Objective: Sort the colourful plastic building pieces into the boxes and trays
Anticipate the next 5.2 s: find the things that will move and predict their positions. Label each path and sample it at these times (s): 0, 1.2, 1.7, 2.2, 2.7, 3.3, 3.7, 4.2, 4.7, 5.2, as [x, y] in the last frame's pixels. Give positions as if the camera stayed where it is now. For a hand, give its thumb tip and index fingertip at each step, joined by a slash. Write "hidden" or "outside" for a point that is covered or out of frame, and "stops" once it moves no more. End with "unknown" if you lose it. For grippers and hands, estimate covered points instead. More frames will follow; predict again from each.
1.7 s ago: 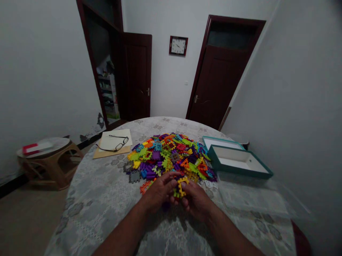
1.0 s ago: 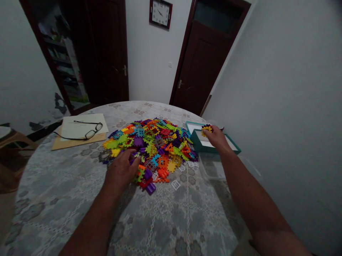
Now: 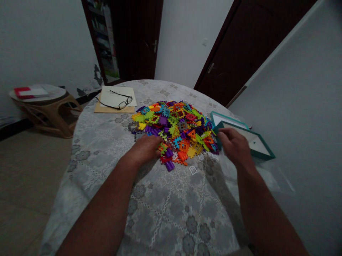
blue square lattice piece: [178, 143] [178, 143] [180, 143] [183, 141] [185, 147] [175, 142] [174, 139] [175, 140] [177, 142] [180, 143]
green and orange square pieces: [162, 149] [174, 143] [171, 141] [170, 139] [174, 141] [167, 138] [166, 135] [167, 136] [168, 138] [172, 140]
orange square piece: hidden hidden hidden hidden hidden [185, 145] [184, 145] [188, 148] [192, 147] [188, 146]
left hand: [158, 153]/[163, 145] [177, 145]/[176, 143] [171, 139]/[170, 137] [168, 139]/[168, 134] [176, 146]/[175, 141] [175, 144]/[174, 140] [174, 141]/[171, 137] [175, 142]/[172, 137] [176, 143]/[172, 137] [182, 145]/[178, 141]
right hand: [219, 133]/[217, 132] [183, 155]/[182, 145] [185, 148]/[183, 141] [185, 145]/[184, 144] [193, 145]/[189, 149] [189, 148]/[184, 143] [188, 148]/[185, 146] [193, 148]/[188, 146] [196, 143]/[194, 146] [193, 144]/[191, 146]

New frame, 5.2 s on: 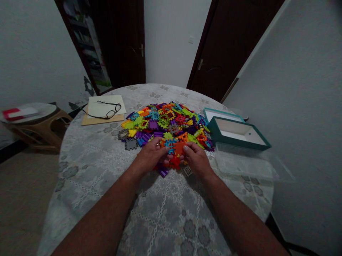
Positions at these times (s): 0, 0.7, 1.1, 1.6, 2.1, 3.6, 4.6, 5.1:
blue square lattice piece: [170, 146] [193, 142] hidden hidden hidden hidden hidden hidden
green and orange square pieces: [162, 144] [185, 142] hidden hidden hidden hidden hidden hidden
orange square piece: [179, 148] [197, 143] [232, 123] hidden hidden hidden hidden hidden
purple ridged piece: [164, 172] [164, 172] [164, 172] [164, 172] [163, 165] [172, 156] [180, 152] [217, 108]
red-orange ridged piece: [175, 162] [175, 162] [175, 162] [175, 162] hidden [179, 160] [208, 125] [222, 108]
left hand: [172, 148]/[169, 144] [175, 147]/[171, 143] [156, 136]/[155, 138] [155, 137]/[156, 139] [159, 166]/[168, 162] [174, 160]/[175, 156] [181, 160]/[183, 153] [172, 149]/[173, 150]
right hand: [183, 146]/[183, 147] [192, 143]/[192, 142] [230, 123]/[234, 119] [208, 132]/[206, 131] [166, 175]/[163, 171] [185, 166]/[178, 157] [178, 154]/[174, 151] [212, 112]/[214, 108]

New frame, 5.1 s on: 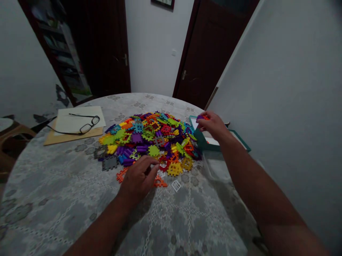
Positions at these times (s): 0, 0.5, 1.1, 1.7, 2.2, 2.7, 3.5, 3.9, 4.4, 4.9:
purple ridged piece: [201, 117] [195, 125] stops
yellow square lattice piece: [175, 169] [175, 169] [175, 169] [174, 170] [169, 174] [158, 167] [165, 169] [155, 163] [156, 164] [161, 167]
dark yellow square piece: [186, 164] [186, 164] [186, 164] hidden hidden [188, 162] [169, 168] [156, 161] [157, 163] [162, 166]
solid yellow square piece: hidden hidden hidden hidden hidden [177, 168] [177, 168] [177, 168] [177, 167] [166, 172]
left hand: [157, 165]/[159, 167] [155, 164]/[158, 167] [152, 163]/[153, 163] [162, 173]/[163, 172] [167, 173]/[168, 172] [160, 168]/[158, 161] [169, 174]/[168, 167] [155, 162]/[154, 155] [158, 165]/[156, 158] [165, 174]/[165, 166]
right hand: [197, 122]/[199, 118] [200, 121]/[199, 119] [187, 150]/[183, 150] [173, 176]/[173, 164] [168, 183]/[167, 168] [188, 167]/[187, 156] [166, 174]/[171, 168] [180, 175]/[180, 172] [179, 172]/[179, 176] [168, 182]/[167, 181]

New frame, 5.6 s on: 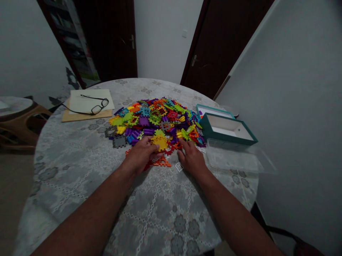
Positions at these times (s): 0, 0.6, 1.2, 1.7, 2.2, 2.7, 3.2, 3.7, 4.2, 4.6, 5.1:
solid yellow square piece: [160, 143] [162, 143] [163, 144] [163, 144] [163, 144] [163, 144] [162, 144] [173, 152] [177, 155] [180, 157] [224, 124]
orange triangular piece: [178, 146] [179, 152] [219, 140] [213, 148] [213, 150] [213, 153] [213, 155] [215, 157] stops
left hand: [162, 146]/[159, 138] [163, 147]/[160, 141] [166, 148]/[163, 142] [165, 148]/[162, 142] [165, 147]/[162, 142] [165, 147]/[162, 141] [165, 148]/[162, 143] [176, 159]/[175, 154] [175, 155]/[174, 155] [174, 151]/[170, 157] [139, 128]/[141, 134]
right hand: [179, 151]/[179, 140] [179, 155]/[182, 151] [221, 141]/[218, 138] [216, 149]/[213, 147] [213, 149]/[211, 151] [214, 150]/[211, 153] [216, 145]/[213, 146] [170, 160]/[170, 149] [177, 155]/[174, 148] [180, 157]/[176, 149] [224, 125]/[226, 117]

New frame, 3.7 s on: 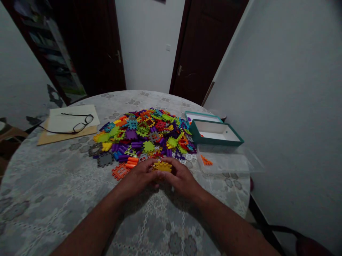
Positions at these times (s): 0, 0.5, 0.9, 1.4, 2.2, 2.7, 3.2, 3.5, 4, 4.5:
solid yellow square piece: [162, 165] [167, 167] [170, 169] [211, 130] hidden hidden hidden hidden hidden hidden
orange ridged piece: [132, 163] [132, 163] [132, 163] [132, 163] [132, 163] [132, 163] [137, 163] [149, 160] [152, 160] [150, 163]
grey square lattice piece: hidden hidden hidden [144, 161] [144, 161] [144, 161] [144, 161] [157, 155] [157, 150] [150, 152]
left hand: [166, 172]/[166, 166] [164, 168]/[164, 168] [163, 164]/[160, 171] [124, 145]/[127, 151] [100, 140]/[101, 139] [126, 176]/[120, 166] [140, 167]/[135, 153] [151, 162]/[146, 148] [158, 160]/[157, 149] [157, 156]/[154, 149]
right hand: [160, 174]/[159, 162] [166, 168]/[164, 160] [169, 169]/[166, 161] [210, 131]/[212, 122] [158, 196]/[156, 172] [146, 180]/[149, 159] [156, 171]/[152, 158] [161, 168]/[159, 151] [162, 163]/[157, 151] [157, 165]/[153, 150]

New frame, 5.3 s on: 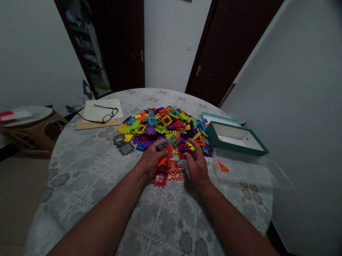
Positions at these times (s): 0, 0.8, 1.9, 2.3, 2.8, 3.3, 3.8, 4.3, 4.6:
orange ridged piece: [162, 161] hidden [152, 162] [157, 164] [163, 166] [165, 172] [166, 171] [165, 168] [164, 167]
grey square lattice piece: [162, 144] [163, 148] [156, 144] [162, 146] [169, 146] [177, 156] [189, 149] hidden hidden
red square frame piece: [183, 150] [178, 158] [181, 157] [180, 156] [182, 154] [184, 156] [196, 154] [224, 133] hidden
orange square frame piece: [168, 151] [166, 153] [162, 152] [167, 153] [175, 156] [183, 158] [195, 154] [224, 132] [224, 137]
dark purple ridged piece: hidden hidden [151, 147] [158, 148] [161, 150] [163, 153] [166, 155] [169, 158] [169, 154]
left hand: [173, 151]/[169, 143] [167, 153]/[166, 148] [162, 150]/[160, 146] [168, 152]/[164, 150] [175, 148]/[171, 151] [178, 152]/[176, 160] [178, 154]/[176, 160] [171, 152]/[173, 154] [171, 147]/[174, 152]
right hand: [188, 154]/[188, 139] [182, 156]/[180, 151] [184, 153]/[182, 153] [180, 154]/[180, 152] [184, 152]/[183, 151] [181, 155]/[180, 153] [195, 151]/[190, 144] [226, 130]/[226, 126] [225, 132]/[221, 129]

